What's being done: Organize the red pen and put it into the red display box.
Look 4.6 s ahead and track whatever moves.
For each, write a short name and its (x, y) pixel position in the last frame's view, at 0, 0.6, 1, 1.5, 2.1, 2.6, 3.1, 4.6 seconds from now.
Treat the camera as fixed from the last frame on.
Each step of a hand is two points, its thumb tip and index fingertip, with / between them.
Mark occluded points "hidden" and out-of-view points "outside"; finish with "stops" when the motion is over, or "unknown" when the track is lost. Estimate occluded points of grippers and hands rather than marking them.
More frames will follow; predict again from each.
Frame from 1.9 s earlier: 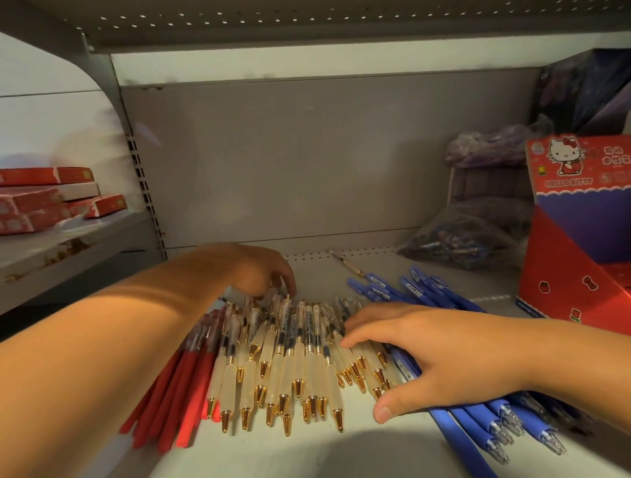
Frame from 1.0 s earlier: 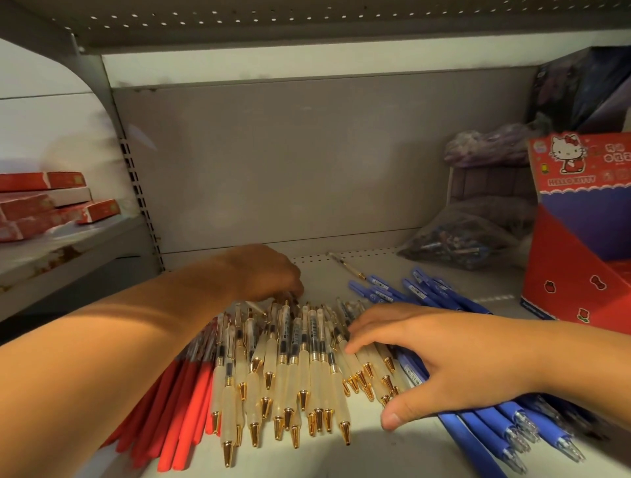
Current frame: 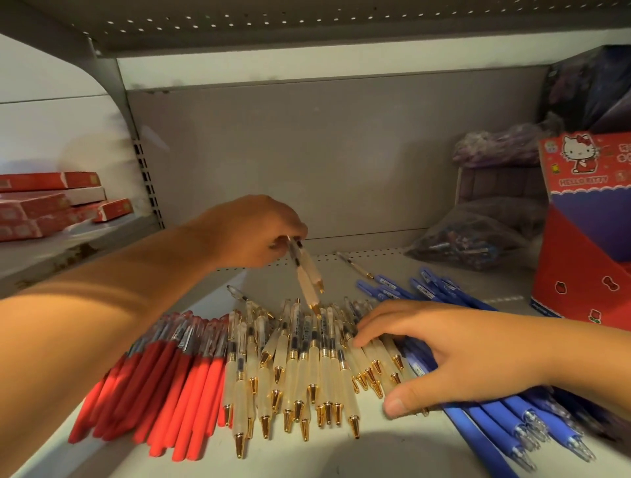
white pen with gold tip: (249, 302) (249, 302) (249, 302) (249, 302) (250, 274) (272, 331) hidden hidden
white pen with gold tip: (356, 266) (356, 266) (356, 266) (354, 265) (342, 259) (343, 303) hidden hidden
small bunch of blue pens: (426, 291) (426, 291) (426, 291) (426, 291) (426, 291) (426, 291) (426, 291) (441, 282)
left hand: (286, 241)/(300, 239) (281, 295)/(323, 271) (311, 293)/(328, 291) (232, 291)/(261, 290) (236, 260)/(256, 262) (278, 306)/(302, 308) (324, 288)/(335, 290) (396, 321)/(367, 317)
right hand: (386, 410)/(345, 344) (314, 431)/(296, 350) (296, 406)/(295, 354) (354, 258)/(344, 266) (354, 264)/(354, 269) (342, 325)/(340, 320) (394, 266)/(409, 277) (395, 280)/(403, 272)

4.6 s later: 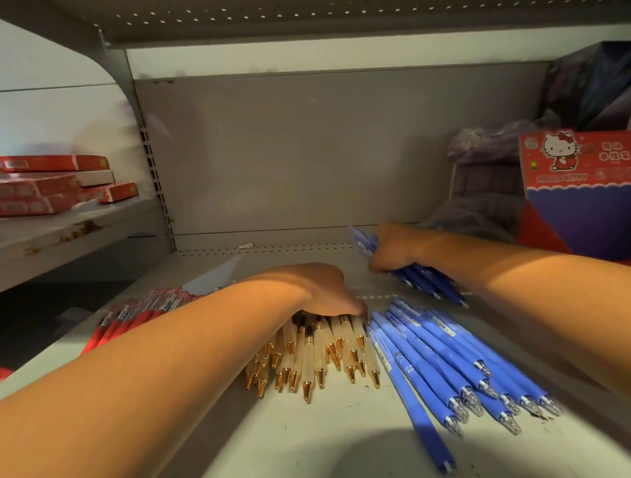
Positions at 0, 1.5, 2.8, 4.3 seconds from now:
pile of blue pens: (449, 363) (428, 365) (435, 344) (414, 337)
left hand: (368, 306)/(345, 302) (428, 288)/(400, 293) (428, 271)/(408, 280) (428, 267)/(410, 273)
right hand: (375, 269)/(383, 262) outside/(417, 288) (502, 437)/(440, 299) (482, 401)/(438, 300)

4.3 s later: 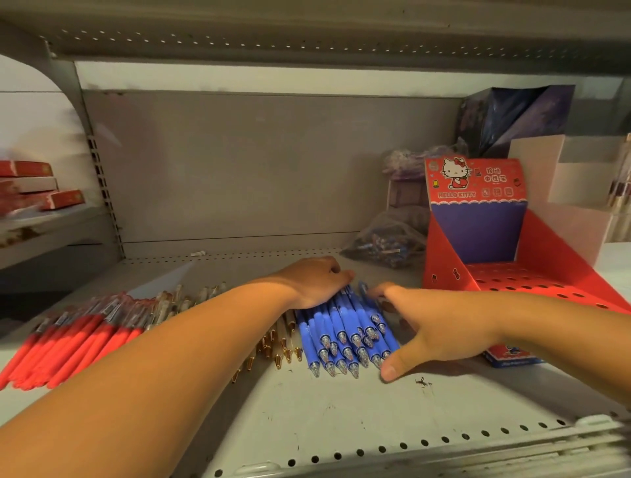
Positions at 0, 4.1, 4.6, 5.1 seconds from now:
pile of white pens: (237, 325) (191, 339) (196, 338) (196, 338)
pile of blue pens: (342, 330) (234, 346) stops
bunch of red pens: (69, 340) (69, 340) (69, 340) (55, 357)
left hand: (355, 269)/(344, 275) (243, 251)/(236, 266) (80, 307)/(67, 303) (78, 327)/(52, 321)
right hand: (379, 374)/(357, 296) (185, 366)/(199, 310) (161, 300)/(174, 303) (151, 332)/(166, 332)

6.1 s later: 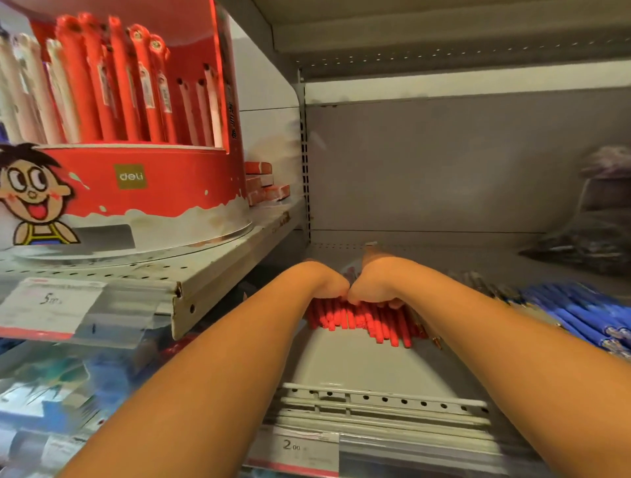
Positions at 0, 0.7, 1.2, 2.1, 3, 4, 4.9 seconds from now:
bunch of red pens: (337, 309) (330, 301) (316, 287) (443, 222) outside outside outside
red pen with clear cap: hidden (357, 263) (366, 246) (561, 219) outside outside outside
left hand: (342, 294)/(332, 314) (350, 288)/(341, 289) (327, 292)/(323, 287) (491, 205)/(481, 214) outside outside outside
right hand: (352, 299)/(364, 295) (366, 270)/(369, 274) (373, 255)/(373, 260) (528, 209)/(511, 203) outside outside outside

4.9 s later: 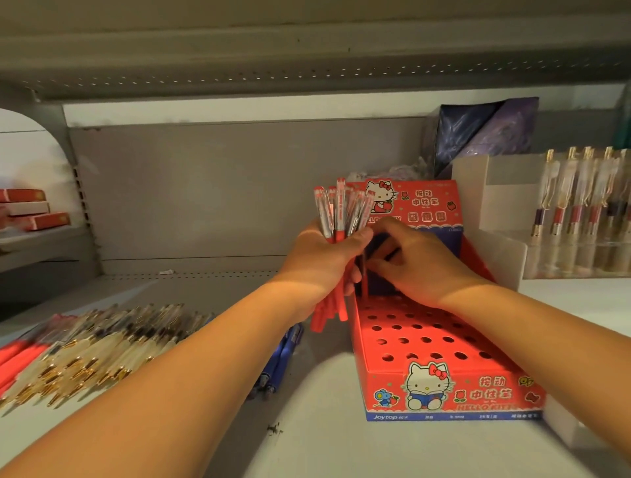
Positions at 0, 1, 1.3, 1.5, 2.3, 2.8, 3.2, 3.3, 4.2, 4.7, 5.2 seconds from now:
bunch of red pens: (336, 251) (319, 245) (327, 248) (326, 246) (331, 245) (333, 245) (337, 247) (333, 245) (333, 250) (333, 250) (341, 252)
red pen with clear cap: hidden (395, 243) (394, 252) (394, 252) (395, 255) (385, 271) stops
red pen with clear cap: hidden hidden hidden hidden hidden hidden (362, 262) (363, 257) (412, 253) (398, 270) (400, 270)
left hand: (367, 229)/(358, 238) (350, 218)/(345, 231) (353, 227)/(347, 229) (356, 222)/(349, 227) (369, 225)/(363, 227) (373, 226)/(368, 232) (377, 226)/(376, 236) (373, 223)/(375, 234) (359, 229)/(355, 247) (362, 227)/(362, 236) (376, 236)/(377, 243)
right hand: (371, 259)/(362, 240) (411, 198)/(413, 178) (406, 216)/(402, 199) (406, 217)/(400, 201) (407, 222)/(399, 206) (392, 226)/(381, 212) (375, 227)/(375, 212) (376, 223)/(379, 211) (408, 204)/(420, 201) (404, 245)/(394, 240) (383, 214)/(384, 201)

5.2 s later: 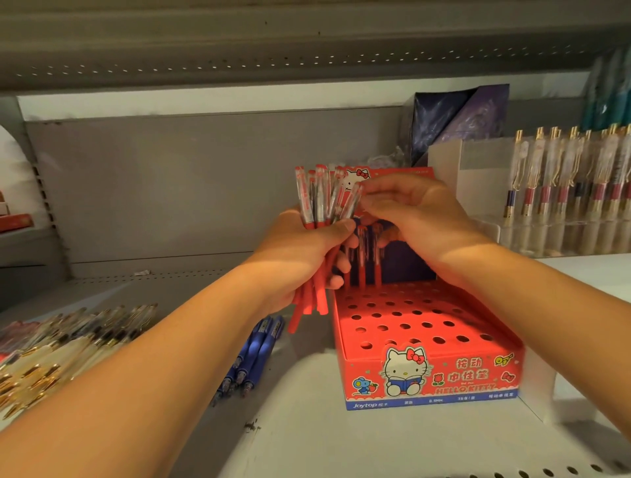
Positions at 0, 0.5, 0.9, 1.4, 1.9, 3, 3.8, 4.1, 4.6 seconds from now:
bunch of red pens: (317, 241) (311, 244) (312, 244) (313, 245) (311, 238) (306, 234) (321, 240) stops
red pen with clear cap: (340, 232) (354, 234) (396, 232) (398, 249) (393, 257) stops
red pen with clear cap: hidden hidden hidden hidden hidden (388, 229) (409, 256) stops
left hand: (352, 224)/(353, 231) (346, 220)/(350, 231) (343, 220)/(338, 237) (343, 226)/(341, 234) (344, 207)/(345, 208) (333, 202)/(331, 212) (350, 213)/(347, 222) (351, 210)/(353, 215) (354, 211)/(363, 231)
right hand: (359, 201)/(359, 188) (376, 181)/(385, 170) (387, 187)/(399, 171) (385, 206)/(402, 194) (393, 210)/(381, 205) (394, 171)/(392, 160) (410, 221)/(407, 214) (404, 201)/(394, 192) (370, 183)/(376, 177)

